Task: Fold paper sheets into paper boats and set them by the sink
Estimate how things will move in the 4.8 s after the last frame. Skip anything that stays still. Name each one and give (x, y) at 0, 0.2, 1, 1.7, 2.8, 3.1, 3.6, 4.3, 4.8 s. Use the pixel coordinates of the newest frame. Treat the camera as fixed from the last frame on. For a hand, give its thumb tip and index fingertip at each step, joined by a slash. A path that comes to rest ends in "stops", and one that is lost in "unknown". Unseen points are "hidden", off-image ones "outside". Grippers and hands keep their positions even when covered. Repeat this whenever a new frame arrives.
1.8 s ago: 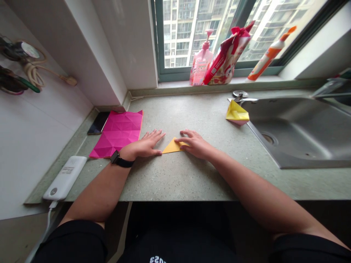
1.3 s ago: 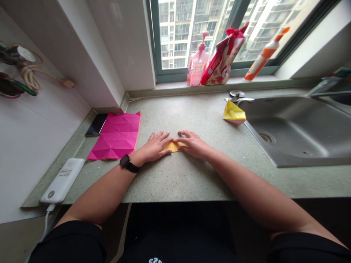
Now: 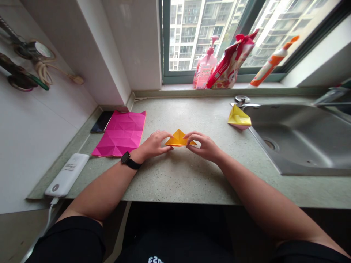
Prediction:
left hand: (172, 149)/(174, 141) (173, 147)/(174, 133) (178, 146)/(177, 147) (177, 144)/(174, 146) (173, 141)/(171, 127) (172, 138)/(171, 137) (173, 136)/(172, 134) (183, 148)/(179, 135) (181, 149)/(179, 132)
right hand: (187, 146)/(187, 147) (187, 145)/(188, 146) (183, 147)/(185, 142) (188, 141)/(189, 144) (194, 138)/(195, 142) (192, 140)/(191, 141) (185, 143)/(179, 141) (181, 145)/(178, 138) (180, 147)/(181, 140)

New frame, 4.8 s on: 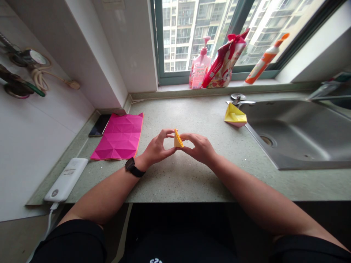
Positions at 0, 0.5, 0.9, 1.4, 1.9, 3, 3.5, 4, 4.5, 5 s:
left hand: (178, 149)/(176, 133) (172, 144)/(174, 134) (171, 142)/(174, 135) (170, 140)/(174, 134) (173, 144)/(176, 139) (176, 150)/(178, 137) (175, 150)/(177, 136) (170, 144)/(175, 136) (174, 148)/(173, 136) (175, 147)/(172, 142)
right hand: (177, 147)/(178, 140) (189, 140)/(182, 135) (189, 138)/(184, 137) (181, 141)/(177, 137) (179, 144)/(176, 140) (176, 150)/(175, 137) (176, 150)/(175, 137) (179, 146)/(178, 135) (180, 146)/(178, 139) (181, 143)/(177, 135)

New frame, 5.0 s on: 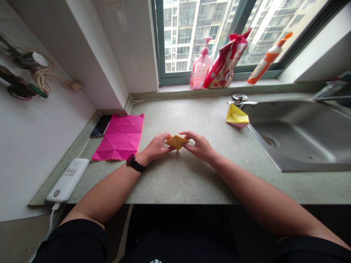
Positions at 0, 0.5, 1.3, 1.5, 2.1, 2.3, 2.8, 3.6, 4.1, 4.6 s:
orange paper boat: (178, 142) (178, 146) (180, 142) (180, 141) (179, 141) (179, 141) (180, 142) (182, 129) (180, 131) (180, 136)
left hand: (176, 148)/(173, 143) (173, 145)/(172, 147) (175, 143)/(173, 144) (176, 143)/(174, 144) (179, 145)/(177, 146) (178, 144)/(176, 146) (171, 138)/(170, 138) (160, 131)/(159, 131) (174, 146)/(172, 133) (172, 141)/(175, 141)
right hand: (182, 144)/(178, 136) (183, 144)/(182, 147) (183, 142)/(180, 144) (183, 141)/(181, 143) (182, 143)/(177, 142) (182, 144)/(177, 142) (188, 138)/(184, 140) (204, 125)/(203, 126) (198, 131)/(196, 132) (192, 136)/(190, 135)

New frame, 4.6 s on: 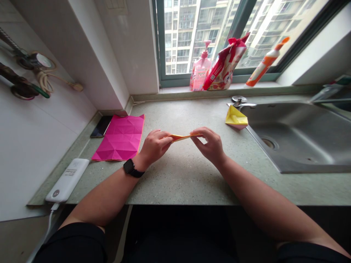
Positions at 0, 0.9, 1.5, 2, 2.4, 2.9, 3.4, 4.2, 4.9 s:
orange paper boat: (180, 137) (179, 140) (174, 148) (175, 150) (174, 149) (175, 151) (176, 151) (175, 152) (175, 145)
left hand: (172, 142)/(175, 142) (175, 141)/(174, 144) (171, 143)/(170, 139) (175, 148)/(177, 137) (171, 140)/(173, 131) (176, 141)/(179, 132) (177, 141)/(179, 133) (178, 142)/(180, 134) (166, 135)/(167, 128)
right hand: (192, 137)/(190, 135) (190, 137)/(187, 137) (177, 150)/(174, 141) (175, 152)/(173, 138) (176, 151)/(173, 138) (176, 151)/(173, 139) (170, 162)/(175, 140) (175, 155)/(175, 140) (180, 145)/(178, 135)

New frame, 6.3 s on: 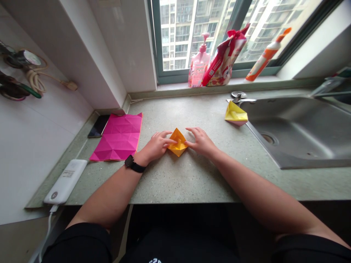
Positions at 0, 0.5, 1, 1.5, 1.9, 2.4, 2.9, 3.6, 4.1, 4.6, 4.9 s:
orange paper boat: (178, 143) (180, 143) (180, 144) (179, 140) (187, 136) (200, 126) (198, 122) (209, 119) (214, 116) (220, 116) (221, 116)
left hand: (167, 145)/(176, 145) (166, 139)/(174, 141) (163, 141)/(175, 142) (163, 142)/(173, 144) (169, 140)/(179, 139) (171, 141)/(179, 140) (198, 129)/(186, 119) (203, 125)/(200, 127) (210, 121)/(206, 124) (214, 121)/(210, 123) (212, 118)/(208, 122)
right hand: (186, 141)/(183, 129) (186, 139)/(185, 129) (180, 141)/(184, 142) (183, 141)/(184, 142) (187, 135)/(188, 138) (202, 124)/(201, 127) (201, 126)/(201, 129) (214, 121)/(213, 123) (234, 110)/(230, 113) (262, 105)/(255, 107) (259, 105)/(253, 107)

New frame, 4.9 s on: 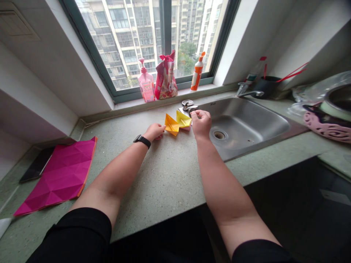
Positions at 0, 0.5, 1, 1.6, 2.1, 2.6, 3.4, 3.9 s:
pink paper sheet: (63, 175) (63, 175) (63, 175) (63, 175) (60, 173) (67, 150) (125, 158) (127, 159)
left hand: (167, 128)/(164, 133) (144, 130)/(142, 138) (73, 158)/(76, 161) (82, 195)/(81, 188) (72, 191)/(73, 192) (46, 159)/(53, 159) (152, 177)/(155, 175) (143, 199)/(154, 182)
right hand: (194, 113)/(191, 114) (193, 110)/(190, 114) (140, 153)/(139, 156) (144, 153)/(144, 154) (144, 153)/(144, 154) (145, 151)/(145, 151) (149, 147)/(146, 146) (146, 153)/(143, 153)

